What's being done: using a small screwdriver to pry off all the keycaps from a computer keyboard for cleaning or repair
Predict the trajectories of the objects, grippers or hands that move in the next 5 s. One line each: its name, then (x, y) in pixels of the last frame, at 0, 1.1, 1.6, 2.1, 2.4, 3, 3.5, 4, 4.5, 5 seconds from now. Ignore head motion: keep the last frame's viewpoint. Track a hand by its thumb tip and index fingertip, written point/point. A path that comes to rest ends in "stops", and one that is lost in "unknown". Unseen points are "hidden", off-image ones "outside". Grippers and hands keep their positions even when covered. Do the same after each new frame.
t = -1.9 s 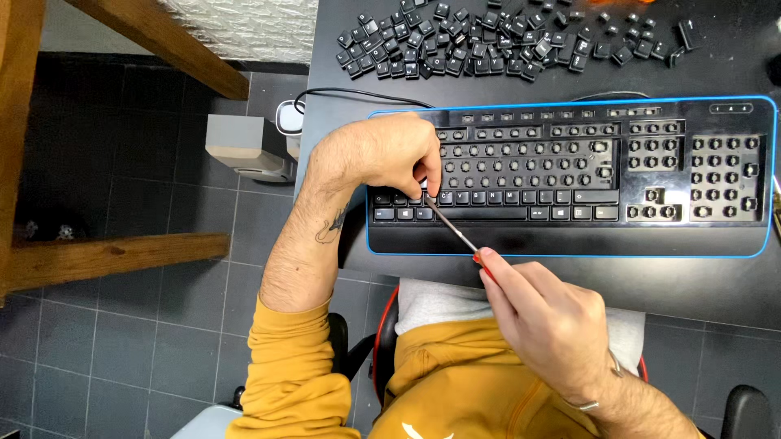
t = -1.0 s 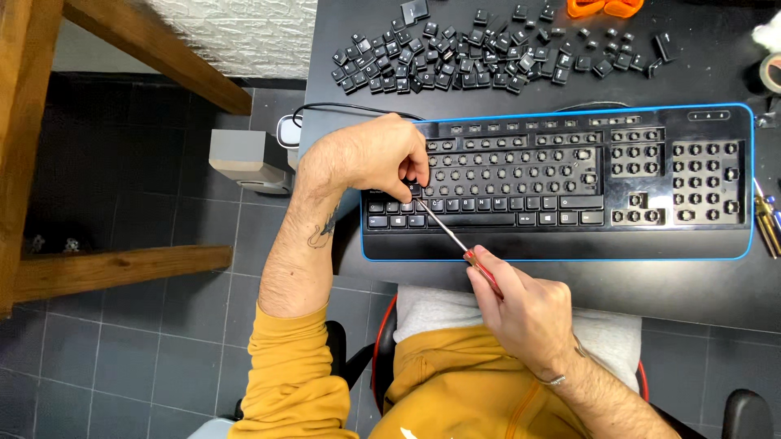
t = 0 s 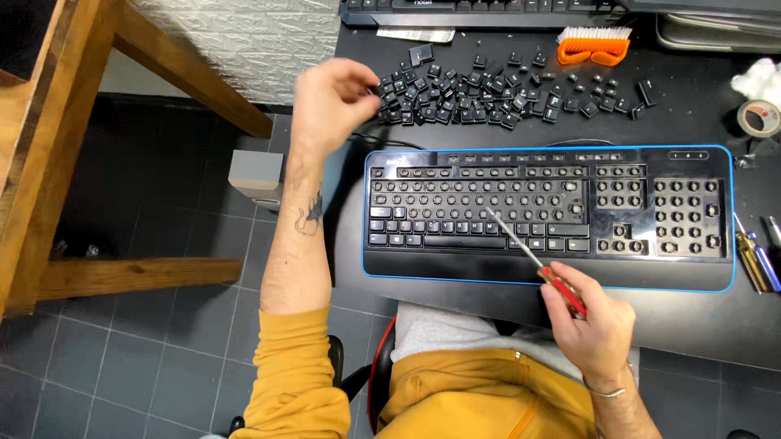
red-handled screwdriver: (539, 266) (529, 268) (529, 268) (537, 266) (493, 277) (447, 265) (449, 269) (450, 267) (498, 279) (492, 276)
small black keycap: (375, 90) (337, 94) (336, 96) hidden hidden hidden hidden hidden hidden hidden
small black keycap: (399, 212) (399, 212) (399, 212) (399, 212) (399, 212) (399, 217) (399, 214) (397, 212) (377, 191) (340, 70)
left hand: (377, 106)/(384, 92) (333, 91)/(332, 80) (328, 90)/(330, 82) (373, 82)/(363, 98) (398, 197)/(402, 199) (397, 225)/(415, 222) (401, 224)/(408, 208) (399, 220)/(403, 206) (376, 193)/(380, 182) (342, 77)/(340, 66)
right hand: (549, 287)/(560, 268) (538, 290)/(546, 269) (538, 289)/(548, 268) (546, 287)/(559, 272) (508, 293)/(508, 277) (458, 279)/(452, 267) (461, 287)/(460, 275) (461, 289)/(466, 277) (510, 300)/(516, 278) (505, 299)/(510, 279)

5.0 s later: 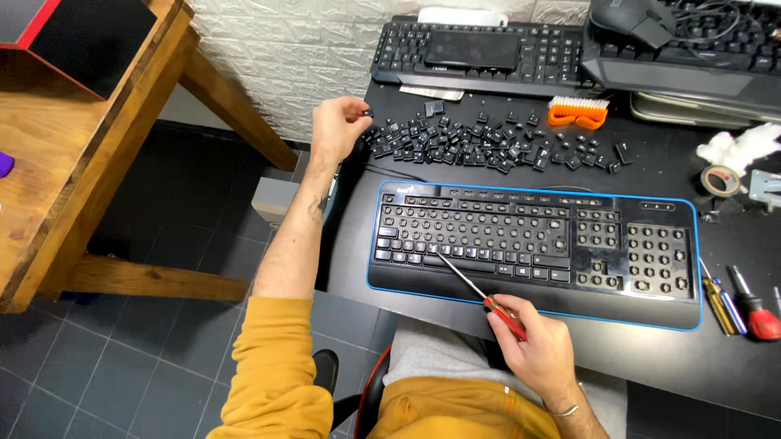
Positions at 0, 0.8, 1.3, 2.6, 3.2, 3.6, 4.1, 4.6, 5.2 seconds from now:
red-handled screwdriver: (483, 298) (483, 299) (485, 300) (430, 276) (420, 270) (418, 270) (427, 276) (452, 287) (560, 305)
wide black Caps Lock keycap: hidden hidden hidden (389, 233) (391, 232) (390, 232) (390, 231) (390, 229) (381, 213)
left hand: (369, 119)/(368, 110) (375, 119)/(378, 117) (368, 109)/(372, 112) (386, 243)/(392, 224) (384, 241)/(389, 222) (384, 241)/(388, 223) (384, 240)/(387, 224) (382, 234)/(387, 223) (374, 216)/(378, 209)
right hand: (494, 319)/(499, 301) (494, 319)/(497, 301) (494, 319)/(499, 302) (439, 289)/(435, 277) (431, 280)/(424, 270) (426, 286)/(425, 276) (437, 295)/(445, 286) (462, 302)/(462, 291) (567, 326)/(581, 314)

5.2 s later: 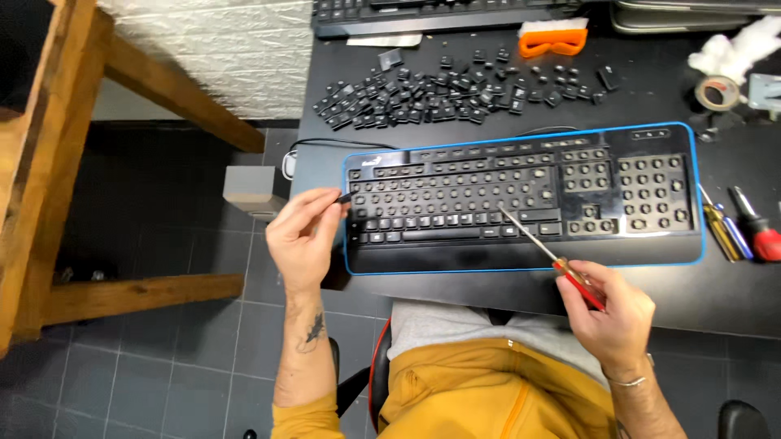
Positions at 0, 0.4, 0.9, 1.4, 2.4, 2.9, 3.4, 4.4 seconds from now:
red-handled screwdriver: (554, 260) (548, 257) (545, 256) (546, 254) (596, 249) (596, 251) (645, 272) (608, 263)
wide black Caps Lock keycap: (344, 198) (400, 87) (422, 55) (424, 58) (431, 53) stops
left hand: (336, 203)/(339, 194) (391, 82)/(396, 83) (407, 39)/(427, 44) (403, 45)/(428, 44) (464, 275)/(474, 229) (452, 267)/(458, 219) (551, 220)/(561, 196) (544, 218)/(553, 192)
right hand: (563, 280)/(577, 266) (555, 278)/(568, 263) (554, 278)/(568, 261) (554, 276)/(567, 260) (606, 275)/(620, 261) (604, 273)/(616, 260) (658, 291)/(671, 284) (619, 273)/(619, 272)

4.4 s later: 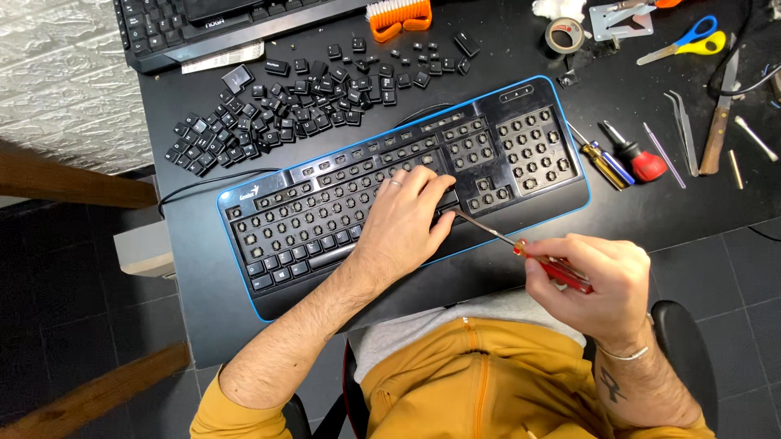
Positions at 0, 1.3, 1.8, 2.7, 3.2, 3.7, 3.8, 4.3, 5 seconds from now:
red-handled screwdriver: (517, 248) (506, 249) (506, 248) (521, 248) (532, 238) stops
long black Shift keycap: (447, 198) (443, 198) (445, 198) (441, 187) (436, 188) (438, 183) (436, 182) (399, 160) (391, 157)
left hand: (450, 213)/(450, 185) (432, 213)/(445, 179) (435, 210)/(448, 180) (425, 203)/(442, 176) (427, 198)/(439, 184) (428, 194)/(432, 188) (429, 191)/(432, 187) (382, 169)/(385, 165) (388, 164)/(379, 160)
right hand: (529, 254)/(529, 255) (521, 265)/(527, 259) (520, 261)/(525, 254) (532, 257)/(540, 251) (543, 250)/(553, 240) stops

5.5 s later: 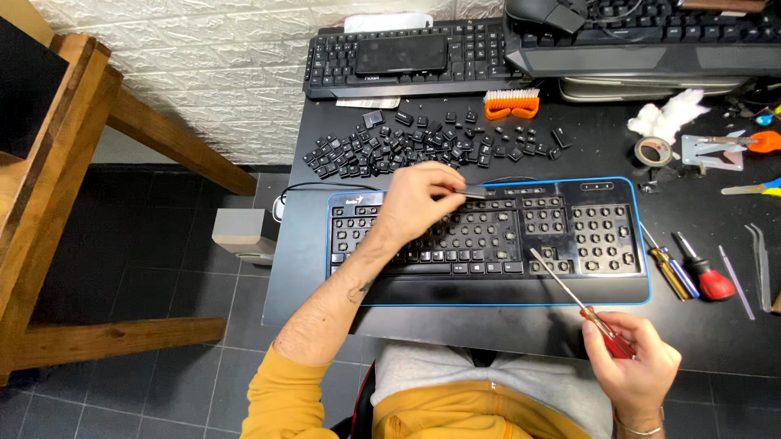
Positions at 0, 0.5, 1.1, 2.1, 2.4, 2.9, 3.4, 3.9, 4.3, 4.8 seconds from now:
red-handled screwdriver: (582, 307) (584, 310) (586, 310) (581, 307) (572, 311) (530, 312) (524, 305) (522, 311) (533, 316) (554, 307)
long black Shift keycap: (470, 193) (334, 115) (345, 131) stops
small black keycap: hidden (478, 256) (478, 256) (478, 256) (478, 256) (478, 256) (479, 256) (479, 256) (479, 254) (419, 171)
left hand: (461, 200)/(464, 189) (335, 120)/(333, 112) (329, 126)/(338, 123) (476, 240)/(487, 236) (476, 263)/(490, 256) (478, 263)/(492, 249) (475, 263)/(484, 254) (474, 260)/(485, 252) (474, 260)/(488, 244) (415, 177)/(430, 170)
right hand: (591, 321)/(602, 317) (591, 324)/(603, 320) (594, 324)/(605, 322) (589, 321)/(603, 319) (584, 321)/(591, 318) (541, 319)/(540, 320) (535, 320)/(540, 316) (536, 326)/(539, 321) (546, 331)/(552, 322) (563, 318)/(573, 313)

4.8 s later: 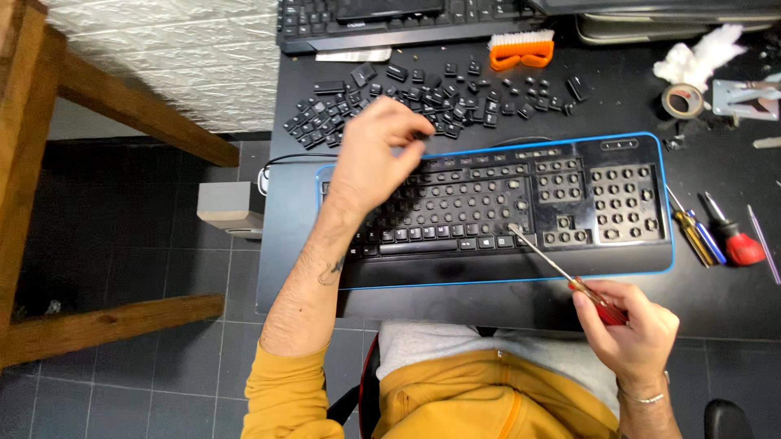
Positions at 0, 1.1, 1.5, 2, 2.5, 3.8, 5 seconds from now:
red-handled screwdriver: (571, 280) (571, 277) (572, 277) (572, 278) (574, 274) (536, 289) (527, 286)
small black keycap: (420, 135) (364, 79) (364, 85) hidden hidden hidden hidden
left hand: (417, 144)/(435, 136) (364, 86)/(370, 76) (362, 91)/(367, 76) (352, 71)/(362, 69) (483, 186)/(481, 185) (474, 237)/(492, 241) (474, 237)/(481, 223)
right hand: (580, 292)/(592, 286) (580, 288)/(593, 284) (579, 289)/(592, 285) (582, 289)/(593, 285) (584, 288)/(597, 284) (546, 297)/(548, 294) (541, 302)/(548, 296)

